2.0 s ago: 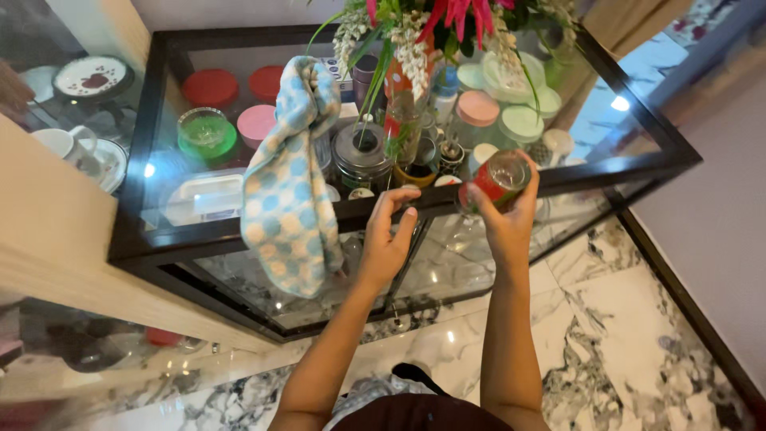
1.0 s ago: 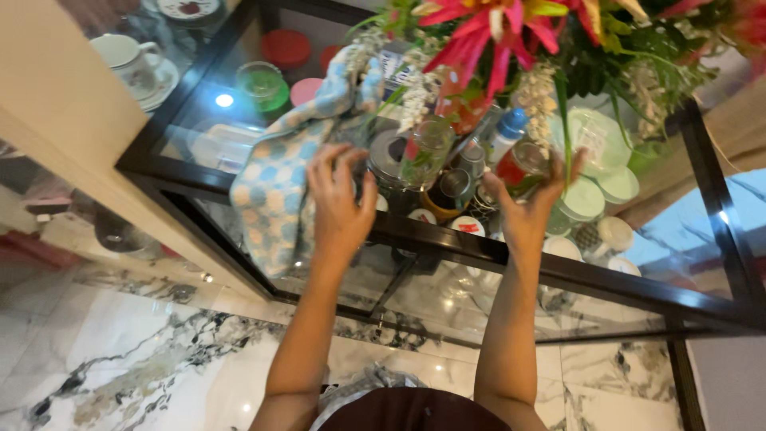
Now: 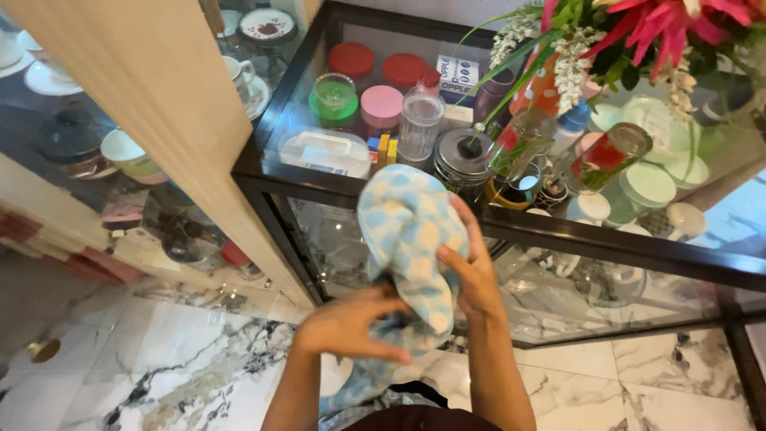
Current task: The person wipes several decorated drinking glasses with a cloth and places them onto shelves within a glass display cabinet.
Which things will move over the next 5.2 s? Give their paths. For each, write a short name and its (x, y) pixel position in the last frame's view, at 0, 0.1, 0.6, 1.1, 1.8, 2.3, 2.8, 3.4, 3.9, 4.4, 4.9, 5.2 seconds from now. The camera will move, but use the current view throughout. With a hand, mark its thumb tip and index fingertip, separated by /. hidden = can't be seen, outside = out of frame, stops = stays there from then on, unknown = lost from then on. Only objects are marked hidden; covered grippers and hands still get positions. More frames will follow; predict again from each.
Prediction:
blue and white dotted cloth: (407, 257) (422, 261) (490, 290) (542, 342) (628, 252) (587, 253) (585, 259) (553, 276) (545, 287) (553, 307) (565, 305) (563, 302)
drinking glass with red flower print: (521, 144) (521, 144) (521, 144) (521, 144) (576, 263) (549, 257) (566, 289) (535, 280) (520, 274) (543, 274) (544, 290) (557, 273)
left hand: (401, 350)/(410, 309) (404, 326)/(405, 274) (475, 254)/(473, 246) (549, 190)/(509, 151) (559, 264)/(563, 226) (549, 270)/(548, 228) (556, 300)/(555, 256) (557, 301)/(522, 259) (545, 282)/(496, 239) (551, 278)/(536, 251) (558, 297)/(546, 265) (555, 273)/(533, 247)
right hand: (439, 255)/(451, 205) (459, 274)/(472, 226) (503, 339)/(509, 309) (605, 318)/(582, 300) (617, 286)/(610, 272) (586, 293)/(594, 271) (592, 291)/(591, 275) (572, 300)/(551, 289) (550, 317)/(525, 293) (567, 280)/(541, 278) (577, 267)/(547, 274) (586, 285)/(557, 278)

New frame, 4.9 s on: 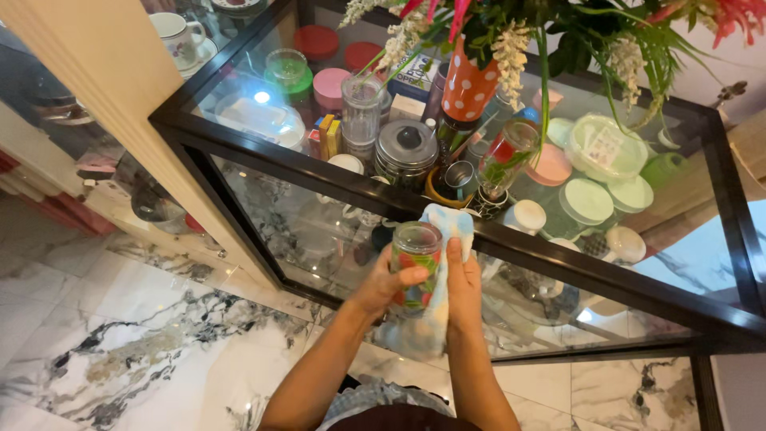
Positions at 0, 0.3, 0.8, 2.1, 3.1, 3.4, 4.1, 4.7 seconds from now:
blue and white dotted cloth: (440, 285) (433, 279) (431, 276) (448, 283) (384, 332) (431, 309) (377, 320) (422, 317)
drinking glass with red flower print: (414, 263) (424, 247) (411, 240) (370, 220) (439, 259) (421, 256) (414, 256) (434, 192)
left hand: (423, 271)/(430, 243) (420, 246)/(414, 222) (410, 245)/(408, 220) (368, 214)/(390, 203) (442, 283)/(434, 204) (432, 247)/(415, 189) (424, 241)/(415, 185) (437, 189)/(436, 124)
right hand: (455, 248)/(433, 254) (452, 264)/(435, 256) (450, 272)/(429, 265) (463, 280)/(461, 260) (419, 290)/(436, 248) (396, 296)/(409, 260) (391, 308)/(396, 283) (458, 302)/(450, 256)

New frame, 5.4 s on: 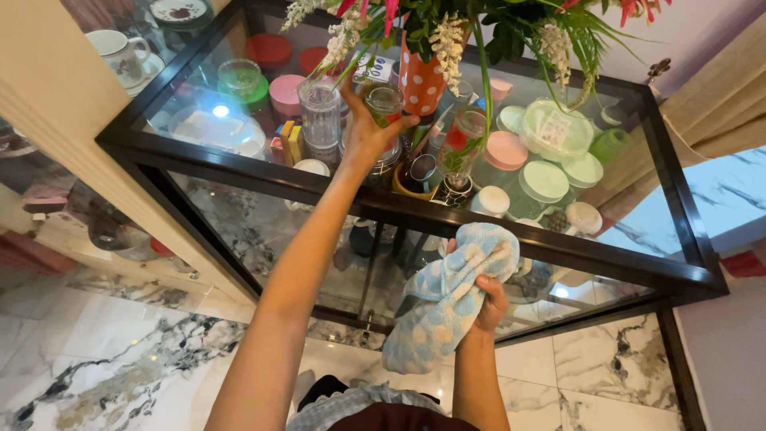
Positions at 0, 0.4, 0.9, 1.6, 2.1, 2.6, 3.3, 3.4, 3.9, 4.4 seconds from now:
blue and white dotted cloth: (449, 297) (459, 297) (488, 304) (493, 288) (514, 293) (479, 301) (461, 319) (464, 314) (487, 296) (458, 297)
drinking glass with red flower print: (462, 140) (462, 140) (473, 134) (466, 252) (460, 269) (450, 270) (449, 273) (446, 270) (460, 262) (453, 250)
left hand: (416, 120)/(352, 67) (437, 143)/(386, 106) (495, 156)/(467, 114) (468, 269)/(479, 228) (467, 292)/(470, 246) (463, 285)/(463, 244) (461, 310)/(455, 250) (465, 298)/(451, 245) (469, 289)/(475, 259) (448, 252)/(456, 233)
right hand: (482, 278)/(476, 238) (500, 279)/(491, 239) (539, 294)/(541, 256) (488, 314)/(491, 298) (506, 319)/(507, 294) (485, 333)/(481, 303) (487, 293)/(475, 269) (495, 284)/(477, 267) (465, 314)/(480, 283) (467, 303)/(474, 273)

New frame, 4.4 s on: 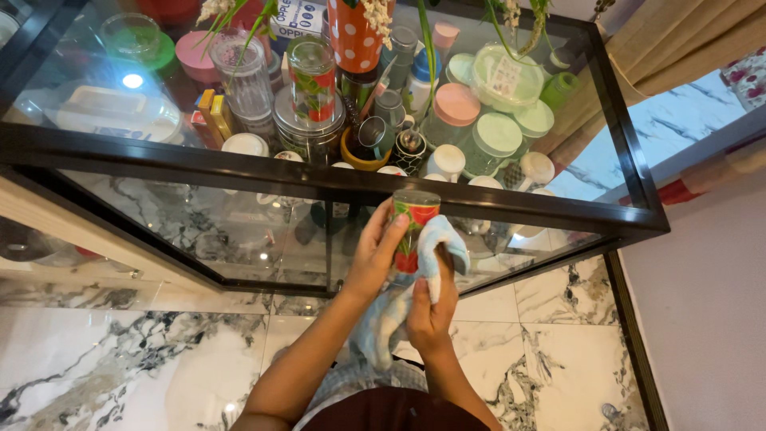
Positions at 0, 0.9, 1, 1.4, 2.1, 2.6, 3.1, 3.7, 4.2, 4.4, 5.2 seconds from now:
blue and white dotted cloth: (421, 273) (369, 313) (371, 311) (399, 286) (391, 299) (372, 319) (362, 308) (397, 325) (396, 300) (389, 326) (441, 244)
drinking glass with red flower print: (412, 230) (396, 224) (399, 227) (383, 220) (381, 225) (399, 217) (400, 205) (422, 226) (422, 233) (416, 248) (406, 265)
left hand: (405, 228)/(412, 205) (412, 246)/(405, 194) (416, 251)/(409, 196) (395, 233)/(392, 192) (401, 233)/(383, 192) (427, 237)/(387, 183) (418, 222)/(411, 172) (421, 250)/(449, 200) (437, 254)/(444, 204) (417, 274)/(453, 227) (428, 297)/(414, 232)
right hand: (430, 278)/(435, 245) (392, 290)/(386, 252) (392, 285)/(385, 257) (415, 262)/(444, 255) (413, 271)/(428, 259) (391, 263)/(398, 236) (388, 270)/(418, 244) (423, 270)/(408, 254) (431, 265)/(453, 238) (430, 267)/(401, 257) (449, 293)/(461, 255)

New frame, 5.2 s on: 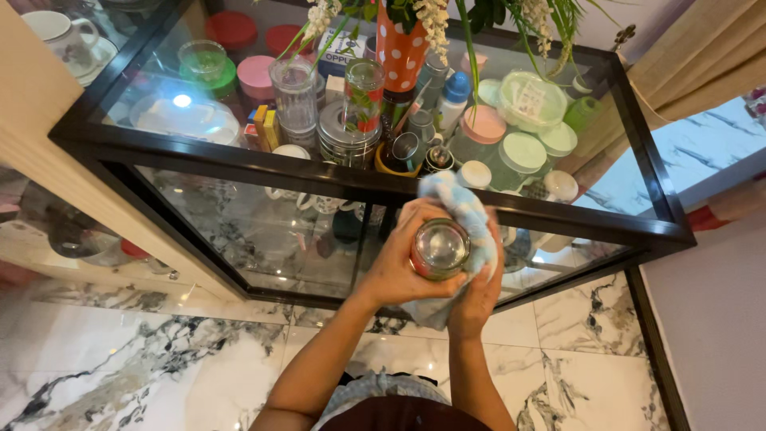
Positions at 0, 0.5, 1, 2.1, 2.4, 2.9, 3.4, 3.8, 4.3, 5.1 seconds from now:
blue and white dotted cloth: (469, 233) (451, 245) (458, 245) (374, 417) outside outside (522, 345) (554, 304) (532, 300) (551, 283)
drinking glass with red flower print: (438, 249) (413, 223) (432, 243) (345, 426) outside outside (494, 318) (528, 300) (512, 271) (540, 312)
left hand: (458, 279)/(446, 218) (427, 234)/(414, 201) (440, 243)/(435, 216) (328, 400)/(353, 384) outside (382, 424)/(398, 391) (516, 331)/(500, 299) (539, 287)/(508, 243) (530, 286)/(504, 249) (556, 330)/(542, 281)
right hand: (477, 276)/(488, 246) (452, 278)/(466, 261) (470, 256)/(473, 228) outside/(389, 398) outside outside (532, 366)/(533, 342) (564, 328)/(569, 303) (552, 308)/(548, 287) (578, 313)/(570, 292)

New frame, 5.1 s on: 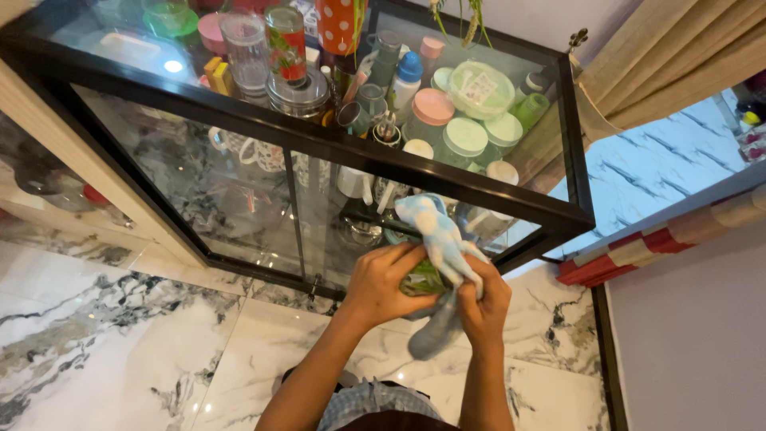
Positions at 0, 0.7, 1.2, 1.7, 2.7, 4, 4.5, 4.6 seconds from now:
blue and white dotted cloth: (443, 254) (464, 283) (428, 279) (448, 293) (412, 260) (283, 229) (132, 196) (123, 188)
drinking glass with red flower print: (420, 277) (413, 280) (401, 287) (409, 276) (391, 258) (253, 228) (118, 203) (110, 196)
left hand: (434, 295)/(425, 246) (424, 299)/(415, 247) (420, 303)/(410, 254) (429, 298)/(418, 256) (384, 242)/(394, 227) (256, 221)/(256, 202) (121, 192)/(128, 175) (114, 192)/(118, 170)
right hand: (462, 284)/(460, 265) (501, 285)/(510, 266) (447, 309)/(442, 286) (485, 303)/(486, 289) (421, 262)/(425, 233) (297, 207)/(286, 193) (141, 177)/(143, 150) (132, 161)/(133, 139)

